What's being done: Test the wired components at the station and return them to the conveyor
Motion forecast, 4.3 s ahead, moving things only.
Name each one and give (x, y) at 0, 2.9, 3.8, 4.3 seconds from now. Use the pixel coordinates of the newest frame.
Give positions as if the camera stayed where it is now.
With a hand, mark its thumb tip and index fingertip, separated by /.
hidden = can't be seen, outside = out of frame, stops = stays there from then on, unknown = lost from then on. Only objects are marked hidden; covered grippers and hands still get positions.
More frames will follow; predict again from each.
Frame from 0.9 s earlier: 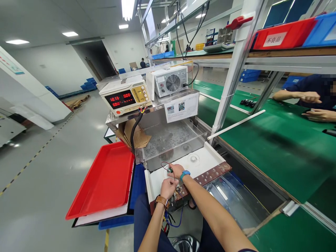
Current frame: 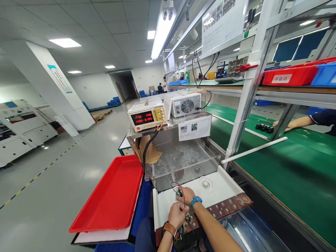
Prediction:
small black component with red and black wires: hidden (195, 188) (178, 194) (179, 193)
right hand: (178, 198)/(178, 192) (189, 193)/(193, 192) (176, 198)/(179, 191) (177, 196)/(179, 191)

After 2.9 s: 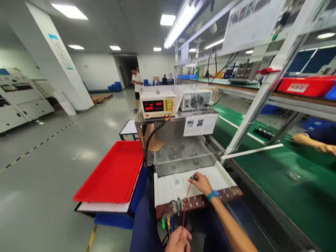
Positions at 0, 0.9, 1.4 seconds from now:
small black component with red and black wires: (195, 178) (179, 181) (179, 180)
right hand: (189, 181)/(193, 181) (176, 185)/(179, 180) (177, 184)/(179, 179)

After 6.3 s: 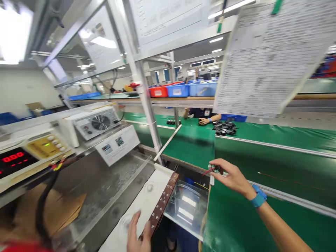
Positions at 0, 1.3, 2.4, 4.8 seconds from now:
small black component with red and black wires: (217, 169) (94, 242) (117, 223) outside
left hand: (149, 221)/(142, 209) outside (135, 233)/(138, 238) unknown
right hand: (212, 172)/(210, 164) (121, 235)/(122, 225) (126, 233)/(126, 221) (244, 172)/(245, 166)

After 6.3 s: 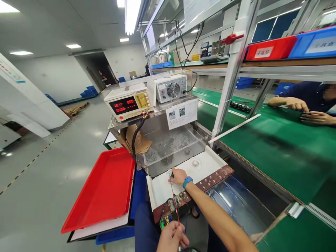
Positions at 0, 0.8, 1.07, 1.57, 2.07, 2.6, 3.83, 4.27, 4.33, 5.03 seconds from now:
small black component with red and black wires: (172, 175) (172, 176) (172, 175) (172, 175) (171, 176) (176, 166) hidden hidden hidden hidden
small black component with red and black wires: hidden hidden hidden hidden hidden hidden outside outside outside (189, 173)
left hand: (183, 223)/(184, 231) (176, 183)/(176, 184) (180, 184)/(180, 187) (181, 185)/(180, 189) (180, 186)/(180, 190) (177, 182)/(178, 187) unknown
right hand: (168, 178)/(172, 173) (170, 180)/(172, 175) (171, 180)/(172, 174) (171, 180)/(172, 174) (170, 181)/(171, 175) (173, 165)/(175, 165) outside outside outside (184, 177)/(182, 170)

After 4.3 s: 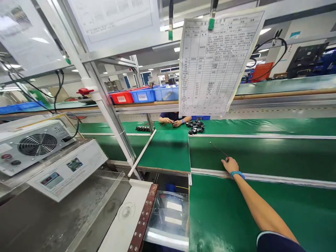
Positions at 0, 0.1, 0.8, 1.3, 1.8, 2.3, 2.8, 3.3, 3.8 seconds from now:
small black component with red and black wires: (227, 160) (221, 156) outside outside outside outside outside outside outside
right hand: (222, 160)/(225, 159) (215, 156)/(217, 155) outside outside outside outside outside outside outside

